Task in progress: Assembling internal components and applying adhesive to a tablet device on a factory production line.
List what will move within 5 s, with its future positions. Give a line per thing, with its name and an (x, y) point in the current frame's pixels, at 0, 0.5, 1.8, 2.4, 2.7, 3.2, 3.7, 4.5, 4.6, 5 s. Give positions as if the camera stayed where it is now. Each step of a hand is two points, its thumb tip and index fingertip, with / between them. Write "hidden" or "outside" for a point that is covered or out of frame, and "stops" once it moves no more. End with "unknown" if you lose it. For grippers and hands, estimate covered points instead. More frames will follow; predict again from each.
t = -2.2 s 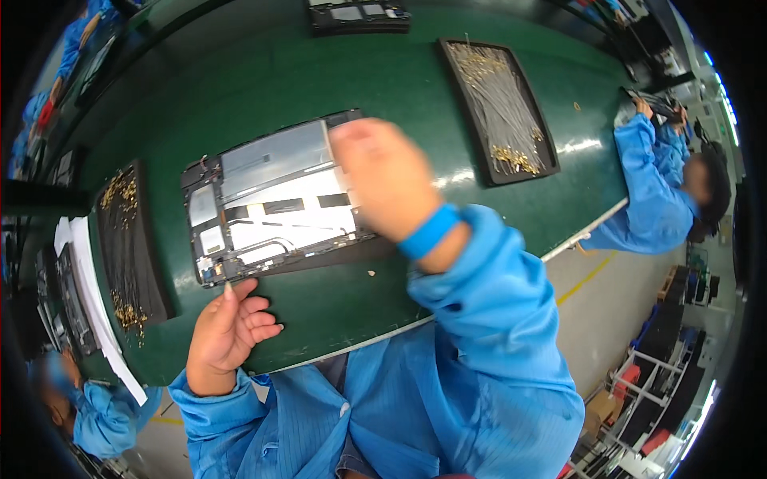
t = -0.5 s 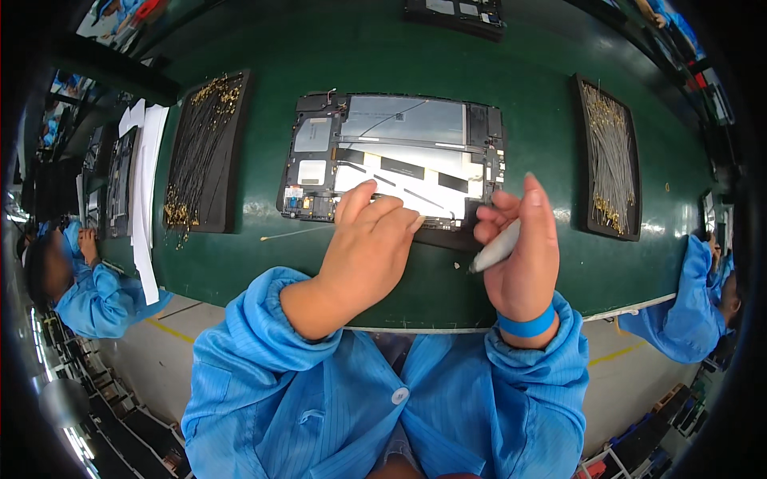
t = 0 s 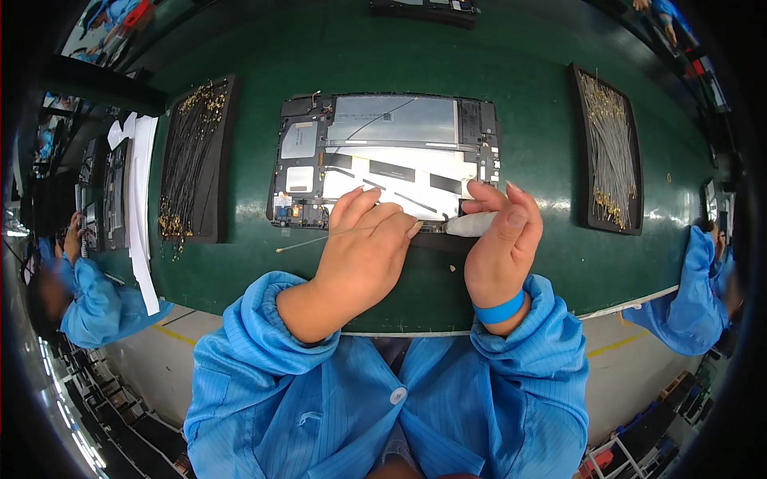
open tablet chassis on black foam pad: (386, 163) (384, 162) (414, 157) outside stops
open tablet chassis on black foam pad: (425, 7) (425, 7) (425, 7) (425, 7) outside outside (429, 166) stops
white tape-wrapped pressing tool: (472, 224) (463, 223) (519, 283) (592, 69) (498, 158) (432, 217) (380, 315) (399, 284) (409, 281) (449, 266)
thin black cable with gold ends: hidden hidden hidden hidden hidden hidden hidden (189, 140) (245, 162) (352, 208)
left hand: (402, 232)/(409, 223) (402, 230)/(407, 222) (292, 143)/(307, 143) (319, 18)/(323, 37) (277, 7)/(285, 34) (223, 20)/(232, 16) (266, 132)/(250, 118) (190, 147)/(182, 147) (237, 162)/(222, 157) (285, 224)/(277, 216)
right hand: (505, 214)/(506, 186) (491, 217)/(497, 189) (517, 214)/(498, 215) (604, 32)/(597, 43) (481, 129)/(477, 119) (407, 206)/(408, 187) (362, 331)/(347, 304) (361, 271)/(356, 259) (370, 252)/(362, 241) (411, 214)/(402, 210)

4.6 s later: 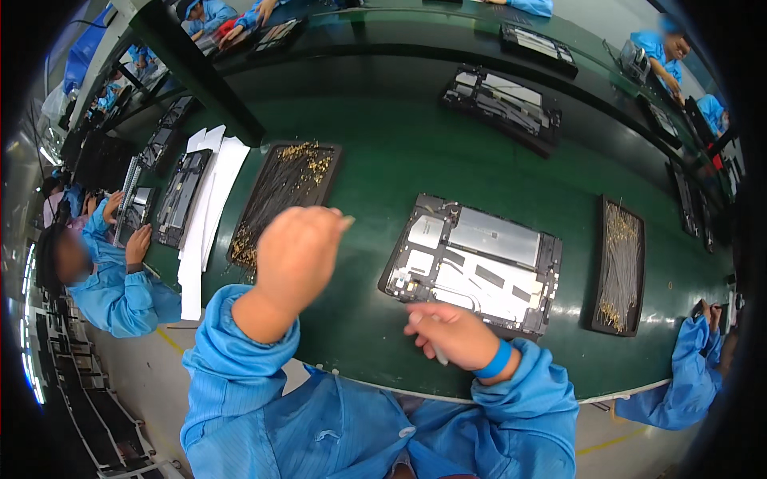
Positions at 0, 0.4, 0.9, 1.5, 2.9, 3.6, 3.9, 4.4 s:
white tape-wrapped pressing tool: (439, 347) (474, 337) (468, 370) (480, 305) (464, 289) (463, 296) (416, 262) hidden
thin black cable with gold ends: (348, 228) (414, 283) (417, 330) (360, 307) (408, 297) (436, 327) (445, 292) (458, 230)
left hand: (339, 224)/(332, 217) (359, 282)/(363, 274) (398, 328)/(410, 313) (424, 311)/(431, 299) (370, 280)/(383, 290) (428, 315)/(430, 325) (412, 308)/(414, 320) (389, 292)/(413, 312)
right hand: (416, 319)/(406, 310) (457, 294)/(447, 291) (447, 334)/(440, 345) (509, 281)/(504, 261) (488, 265)/(483, 250) (479, 248)/(473, 239) (412, 266)/(417, 260) (610, 314)/(610, 316)

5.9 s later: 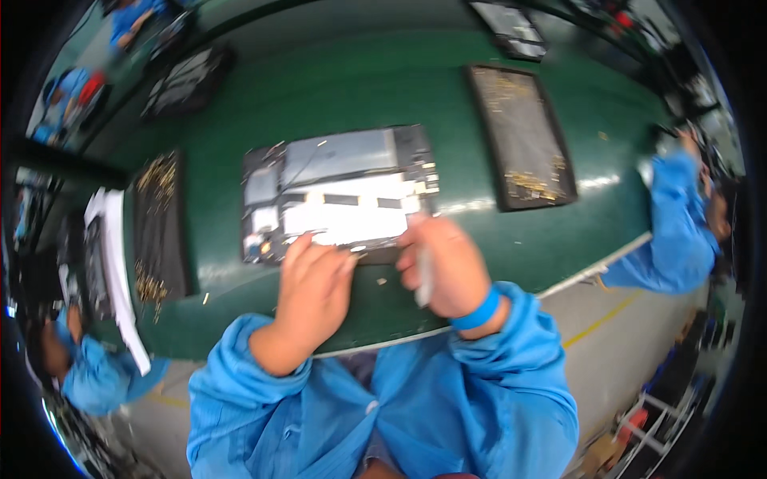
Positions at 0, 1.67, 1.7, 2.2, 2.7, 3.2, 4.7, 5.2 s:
open tablet chassis on black foam pad: (340, 194) (301, 203) (299, 202) (298, 206) (267, 196) (143, 109) stops
white tape-wrapped pressing tool: (424, 275) (406, 231) (413, 222) (453, 278) (441, 273) (373, 129) hidden (322, 230)
left hand: (348, 269)/(348, 259) (365, 248)/(370, 234) (355, 240)/(361, 226) (260, 232)/(258, 224) (235, 211)/(220, 203) (245, 205)/(237, 198) (261, 219)/(256, 208) (261, 219)/(256, 208)
right hand: (413, 227)/(402, 237) (412, 206)/(409, 198) (420, 193)/(419, 182) (440, 218)/(442, 217) (390, 178)/(386, 186) (362, 83)/(369, 92) unknown

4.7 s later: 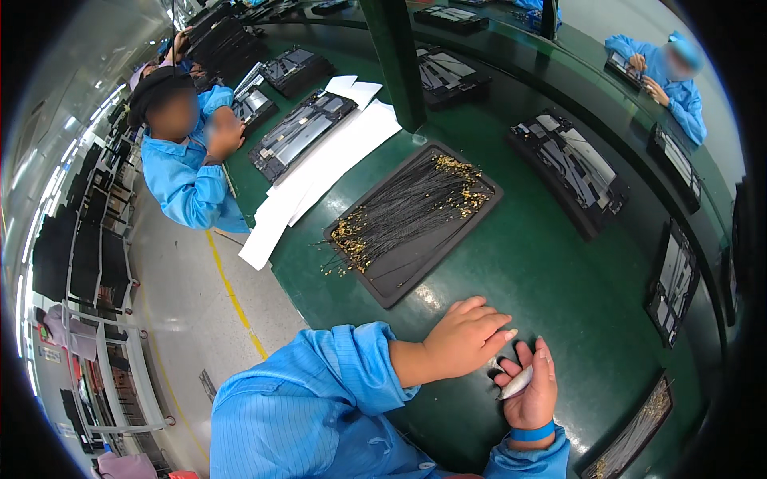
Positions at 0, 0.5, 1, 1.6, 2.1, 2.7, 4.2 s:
white tape-wrapped pressing tool: hidden (517, 382) (516, 382) (515, 383) (514, 385) (486, 357) (583, 325)
left hand: (506, 336)/(507, 318) (506, 336)/(507, 318) (507, 336)/(506, 317) (505, 335)/(506, 317) (505, 338)/(505, 319) (470, 308)/(473, 294) (504, 333)/(506, 319)

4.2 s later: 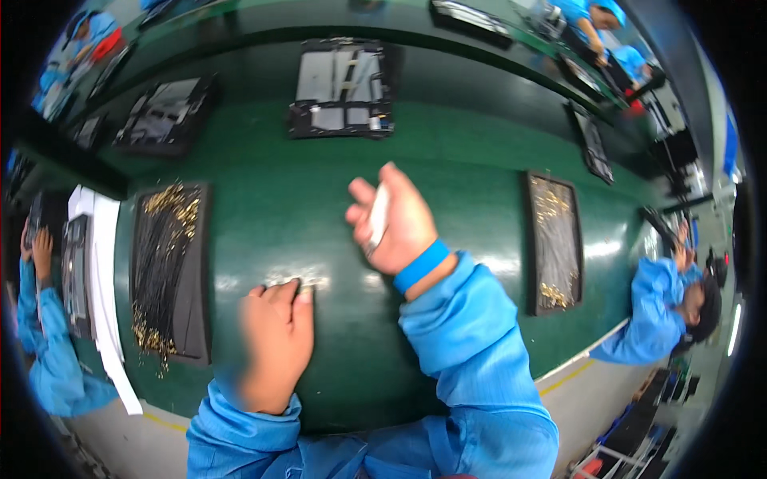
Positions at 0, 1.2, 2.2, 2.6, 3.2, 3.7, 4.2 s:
open tablet chassis on black foam pad: (342, 86) (349, 341) (385, 302) (380, 294) (366, 303) stops
white tape-wrapped pressing tool: (379, 216) hidden (494, 318) (477, 333) hidden hidden (417, 383)
thin black cable with gold ends: hidden hidden hidden hidden (159, 268) (236, 348) (321, 380)
left hand: (302, 299)/(294, 286) (269, 319)/(261, 298) (303, 316)/(283, 295) (302, 310)/(285, 292) (154, 271)/(155, 274) (227, 358)/(224, 349) (285, 413)/(284, 400)
right hand: (389, 169)/(367, 179) (445, 376)/(438, 358) (471, 320)/(475, 309) (456, 342)/(474, 312) (351, 390)/(347, 365) (357, 346)/(360, 312) (398, 358)/(386, 343)

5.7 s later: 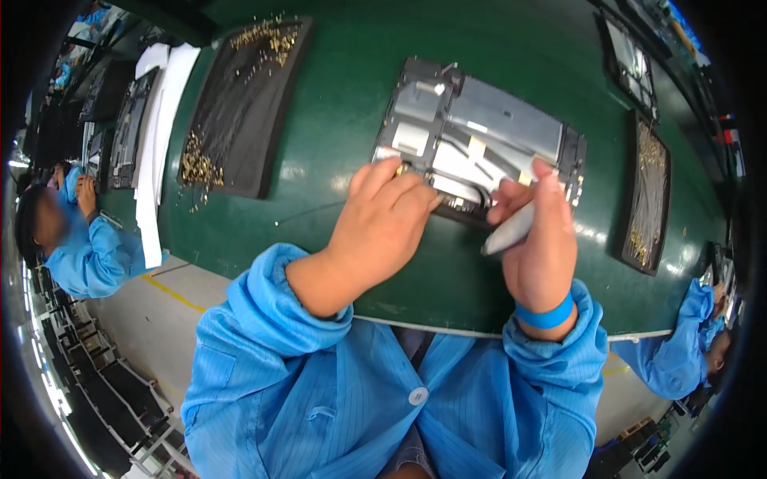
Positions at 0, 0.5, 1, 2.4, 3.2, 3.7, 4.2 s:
white tape-wrapped pressing tool: (509, 230) (486, 197) (480, 195) (483, 179) (453, 150) stops
thin black cable with gold ends: (342, 205) (343, 202) (342, 203) (413, 211) (422, 204) (426, 192) (429, 184)
left hand: (425, 208)/(432, 192) (424, 209)/(434, 193) (425, 209)/(430, 193) (388, 233)/(378, 217) (422, 203)/(418, 229) (428, 191)/(423, 218) (427, 186)/(423, 222)
right hand: (549, 181)/(523, 162) (517, 192)/(520, 160) (505, 193)/(513, 165) (524, 136)/(499, 126) (430, 157)/(431, 153) (433, 157)/(435, 145) (432, 163)/(435, 148)

